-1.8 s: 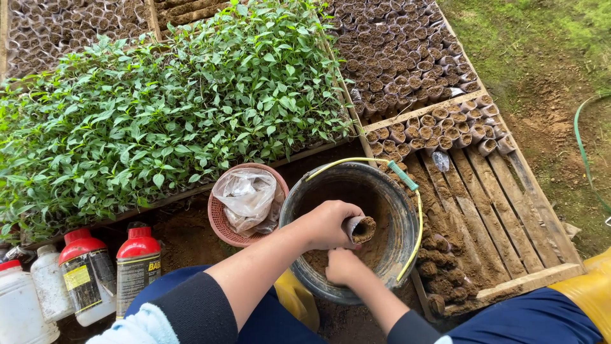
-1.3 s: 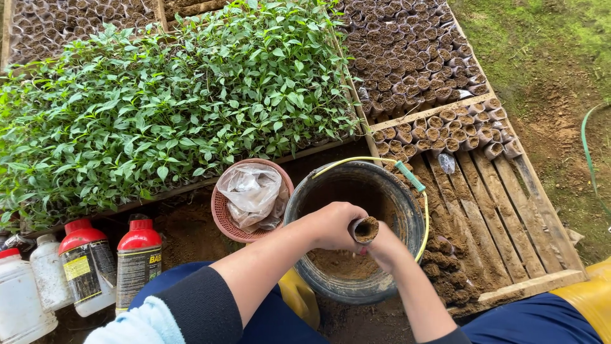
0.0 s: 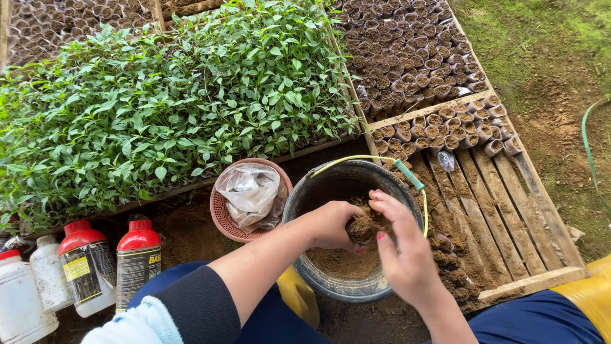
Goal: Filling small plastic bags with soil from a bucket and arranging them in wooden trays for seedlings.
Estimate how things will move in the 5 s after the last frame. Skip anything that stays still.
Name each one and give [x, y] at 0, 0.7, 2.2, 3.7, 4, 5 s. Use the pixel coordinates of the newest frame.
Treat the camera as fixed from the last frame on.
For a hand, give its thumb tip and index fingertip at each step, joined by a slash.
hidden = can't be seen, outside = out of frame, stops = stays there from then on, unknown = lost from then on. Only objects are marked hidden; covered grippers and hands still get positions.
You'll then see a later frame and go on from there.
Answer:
small soil-filled plastic bag: [361, 228] [359, 238] [440, 226] hidden hidden hidden
left hand: [353, 254]/[361, 229] [347, 250]/[363, 197] [357, 274]/[369, 257] unknown
right hand: [379, 237]/[370, 203] [359, 254]/[356, 226] [452, 243]/[440, 218] [425, 172]/[436, 161] [424, 204]/[429, 181] [350, 299]/[340, 270]

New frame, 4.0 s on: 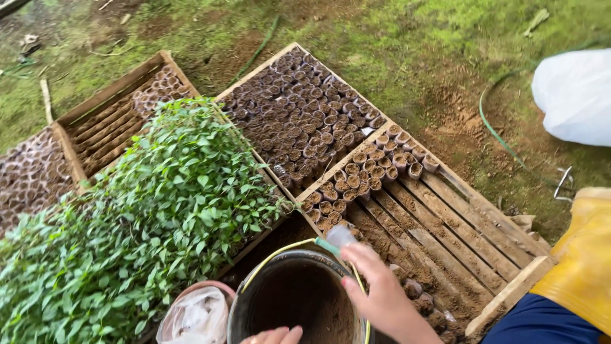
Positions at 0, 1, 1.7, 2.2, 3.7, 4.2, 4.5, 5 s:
small empty clear plastic bag: [341, 238] hidden outside outside outside outside outside outside
left hand: outside/[297, 330] outside outside outside outside outside outside outside
right hand: [344, 281]/[339, 253] outside outside outside outside outside outside outside

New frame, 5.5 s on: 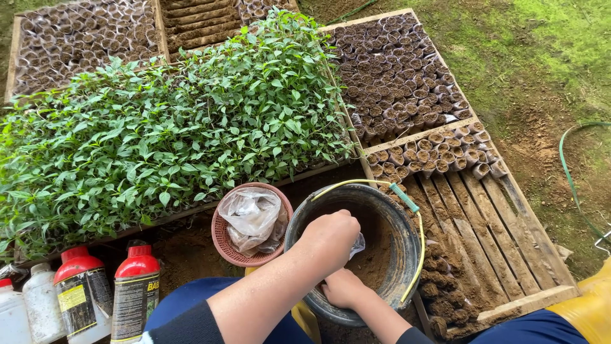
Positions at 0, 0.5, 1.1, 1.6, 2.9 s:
left hand: [337, 245]/[342, 240] [338, 248]/[345, 243] [341, 249]/[346, 245] [339, 256]/[344, 253] [337, 268]/[338, 271]
right hand: [327, 287]/[322, 280] [345, 292]/[333, 286] [346, 293]/[343, 295] [348, 294]/[340, 294] unknown

